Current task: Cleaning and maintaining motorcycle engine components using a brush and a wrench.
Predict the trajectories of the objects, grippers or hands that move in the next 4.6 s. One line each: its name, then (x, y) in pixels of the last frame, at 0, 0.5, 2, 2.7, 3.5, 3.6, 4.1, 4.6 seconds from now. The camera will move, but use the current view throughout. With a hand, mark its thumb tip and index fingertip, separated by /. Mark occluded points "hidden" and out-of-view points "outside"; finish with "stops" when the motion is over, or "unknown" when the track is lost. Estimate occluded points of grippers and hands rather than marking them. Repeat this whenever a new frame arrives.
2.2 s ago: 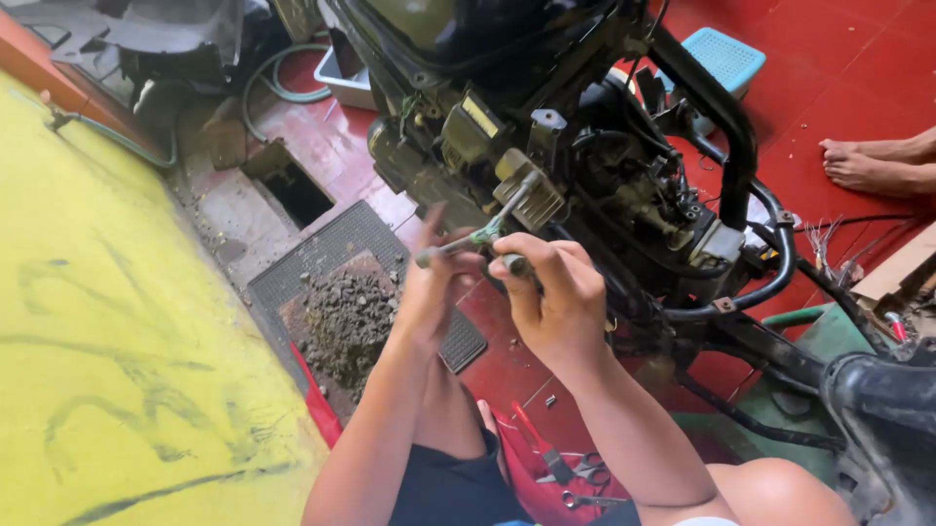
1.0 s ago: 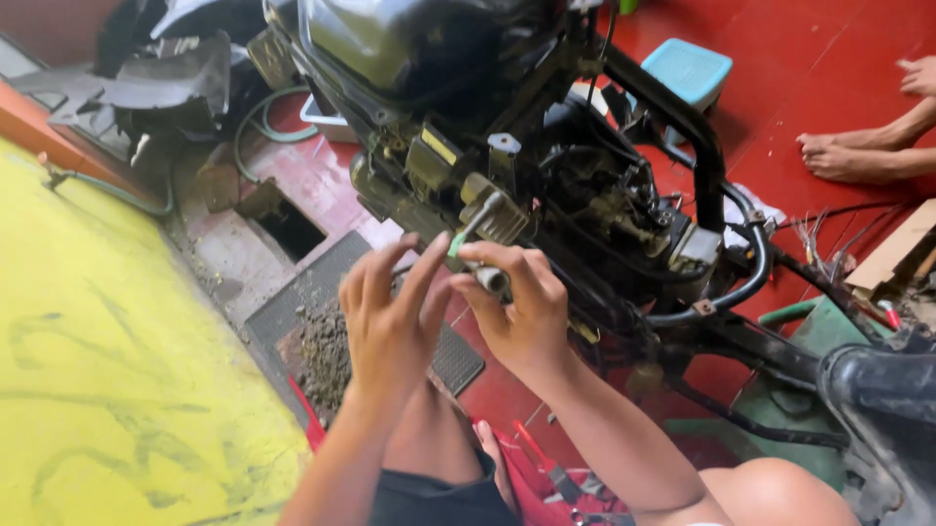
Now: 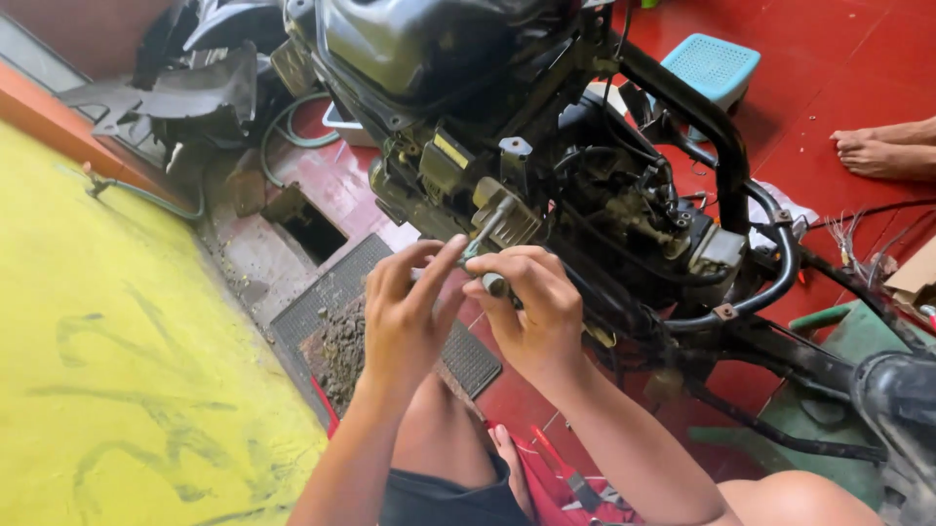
Y-shaped socket wrench with green hub: (469, 254) (469, 254) (496, 257) (406, 257) (365, 237) (364, 236) (265, 270) (348, 382)
finned metal voltage regulator: (507, 215) (507, 215) (515, 218) (500, 228) (495, 277) (495, 275) (496, 272) (534, 250)
left hand: (462, 274)/(464, 235) (456, 252)/(453, 251) (515, 239)/(504, 234) (446, 240)/(445, 239) (376, 224)/(404, 226) (376, 222)/(403, 225) (277, 260)/(302, 248) (366, 367)/(367, 359)
right hand: (464, 284)/(468, 262) (481, 311)/(493, 300) (502, 248)/(537, 204) (497, 250)/(535, 209) (509, 281)/(510, 274) (508, 281)/(510, 274) (506, 284)/(516, 278) (552, 265)/(560, 252)

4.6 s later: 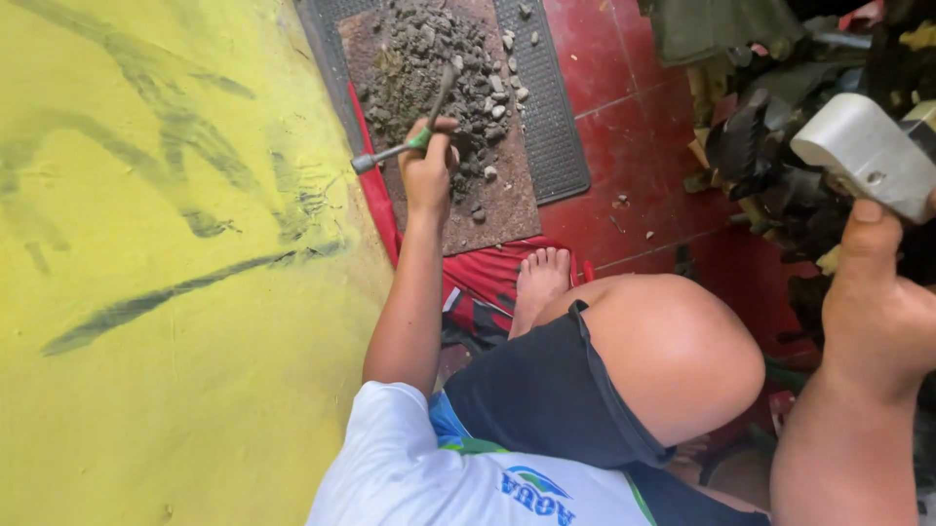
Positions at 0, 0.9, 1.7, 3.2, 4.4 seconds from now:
Y-shaped socket wrench with green hub: (418, 140) (607, 197) (507, 115) (477, 106) outside
finned metal voltage regulator: (869, 153) (821, 128) stops
left hand: (447, 133)/(455, 125) (610, 214)/(638, 184) (499, 113)/(511, 107) (467, 100)/(484, 88) outside
right hand: (883, 202)/(928, 195) (661, 181)/(690, 122) (557, 160)/(554, 141) (481, 232)/(473, 231) outside

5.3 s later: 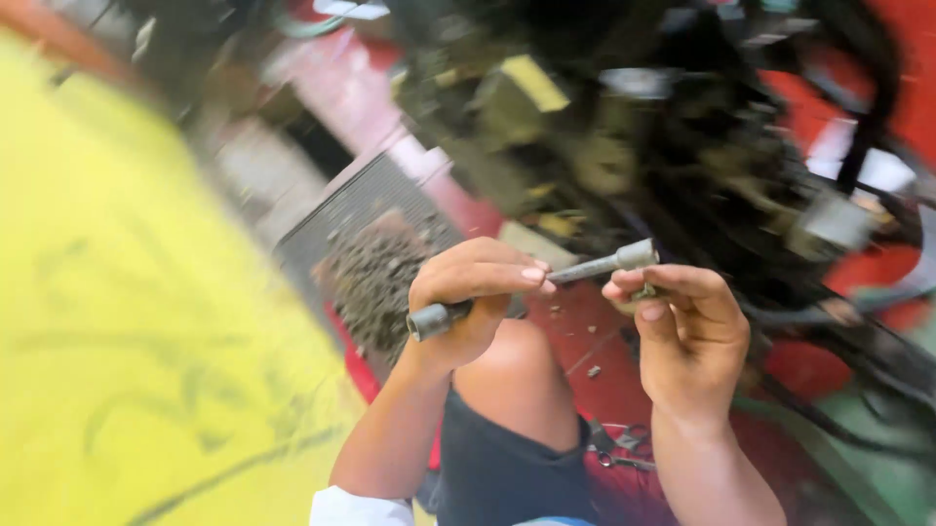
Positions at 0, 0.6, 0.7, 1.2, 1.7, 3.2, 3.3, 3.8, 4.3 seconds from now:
Y-shaped socket wrench with green hub: (529, 283) (430, 253) (510, 226) (514, 217) (560, 255) (547, 242) (547, 273) (763, 288) (548, 301)
small metal bolt: (643, 292) (565, 206) (615, 182) (626, 240) (726, 211) (521, 187) (505, 224) (499, 233) (516, 281)
left hand: (507, 273)/(538, 280) (395, 245)/(396, 233) (470, 214)/(482, 199) (463, 171)/(480, 138) (548, 192)/(571, 183) (499, 190)/(533, 178) (482, 228)/(519, 208) (491, 244)/(498, 227) (515, 290)/(524, 281)
right hand: (643, 301)/(651, 273) (577, 234)/(580, 209) (624, 215)/(626, 192) (623, 242)/(631, 232) (723, 221)/(745, 196) (608, 241)/(619, 230) (618, 266)/(632, 252) (831, 225)/(798, 205) (534, 306)/(530, 281)

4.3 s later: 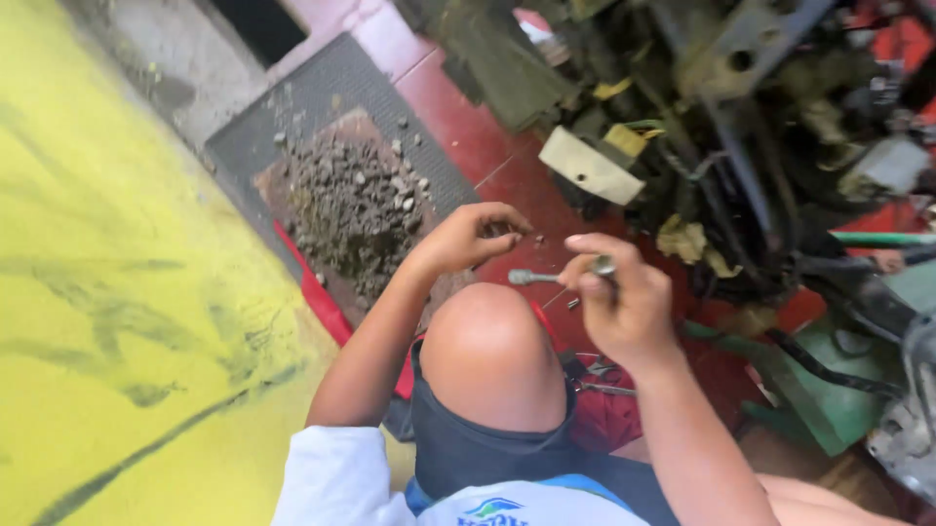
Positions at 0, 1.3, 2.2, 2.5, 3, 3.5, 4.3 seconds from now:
Y-shaped socket wrench with green hub: (588, 275) (556, 349) (492, 277) (632, 270) (907, 215) (832, 182) (633, 383)
finned metal voltage regulator: (591, 167) (591, 167) (591, 167) (534, 142) (555, 146) stops
left hand: (516, 246)/(526, 236) (515, 280)/(525, 268) (518, 164)/(520, 95) (491, 150)/(495, 101) (547, 114)/(544, 65) (627, 80)/(640, 73) (620, 394)/(602, 370)
right hand: (573, 280)/(564, 246) (565, 298)/(552, 317) (514, 307)/(521, 307) (655, 314)/(639, 300) (887, 232)/(859, 204) (818, 201)/(801, 183) (806, 365)/(815, 321)

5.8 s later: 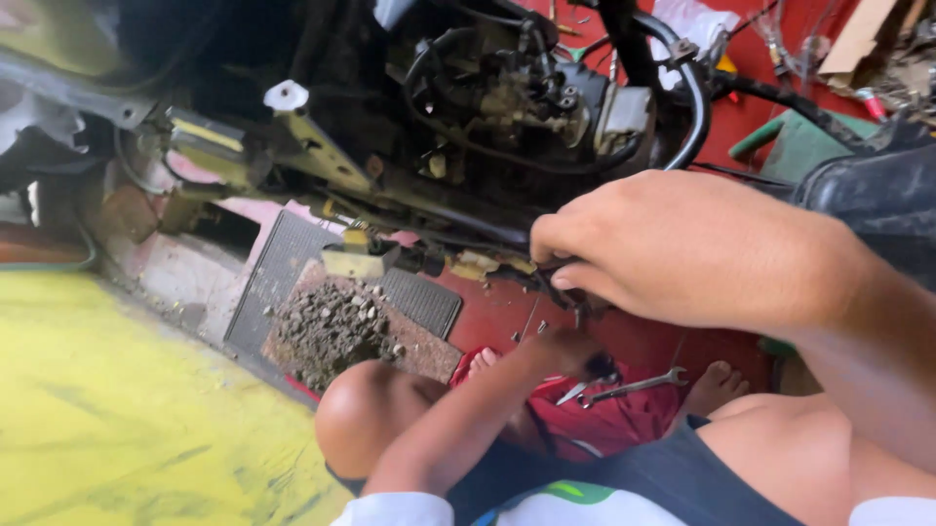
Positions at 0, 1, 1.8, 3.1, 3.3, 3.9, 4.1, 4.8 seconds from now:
red-handled brush: hidden (545, 169) (492, 110) (479, 122) (552, 170) (627, 198) (630, 165) (666, 180)
left hand: (586, 377)/(595, 361) (591, 391)/(580, 346) (601, 384)/(590, 346) (597, 373)/(585, 342) (600, 376)/(586, 339) (592, 370)/(578, 348) (590, 357)/(579, 340) (595, 361)/(575, 328)
right hand: (570, 278)/(558, 263) (366, 271)/(347, 248) (319, 253)/(276, 220) (313, 254)/(274, 238) (373, 277)/(354, 248) (452, 297)/(435, 270) (428, 269)/(404, 254) (487, 254)/(482, 246)

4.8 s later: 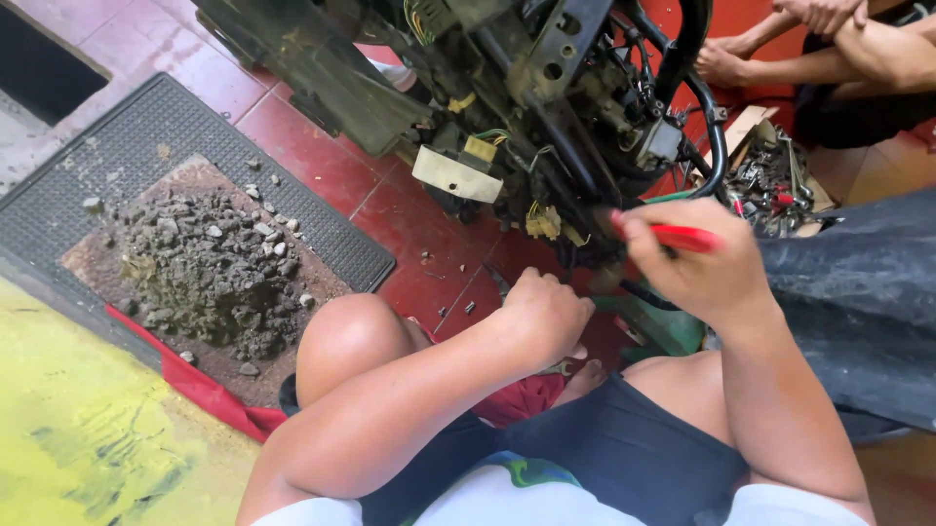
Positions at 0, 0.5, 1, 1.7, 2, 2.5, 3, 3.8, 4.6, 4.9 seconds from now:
red-handled brush: (665, 234) (701, 261) (698, 280) (679, 270) (669, 262) (650, 287) (635, 279) (633, 274) (677, 235) (684, 216)
left hand: (576, 352)/(562, 320) (579, 336)/(584, 326) (636, 317)/(628, 290) (604, 293)/(624, 267) (609, 268)/(625, 246) (598, 200)/(596, 201) (616, 193)/(606, 185) (619, 209)/(616, 196) (650, 253)/(638, 242) (650, 251)/(643, 238)
right hand: (633, 226)/(631, 218) (664, 250)/(672, 256) (678, 271)/(664, 266) (672, 268)/(663, 268) (655, 265)/(640, 265) (641, 279)/(646, 271) (615, 262)/(628, 252) (608, 254)/(608, 261) (656, 231)/(649, 231) (676, 210)/(665, 211)

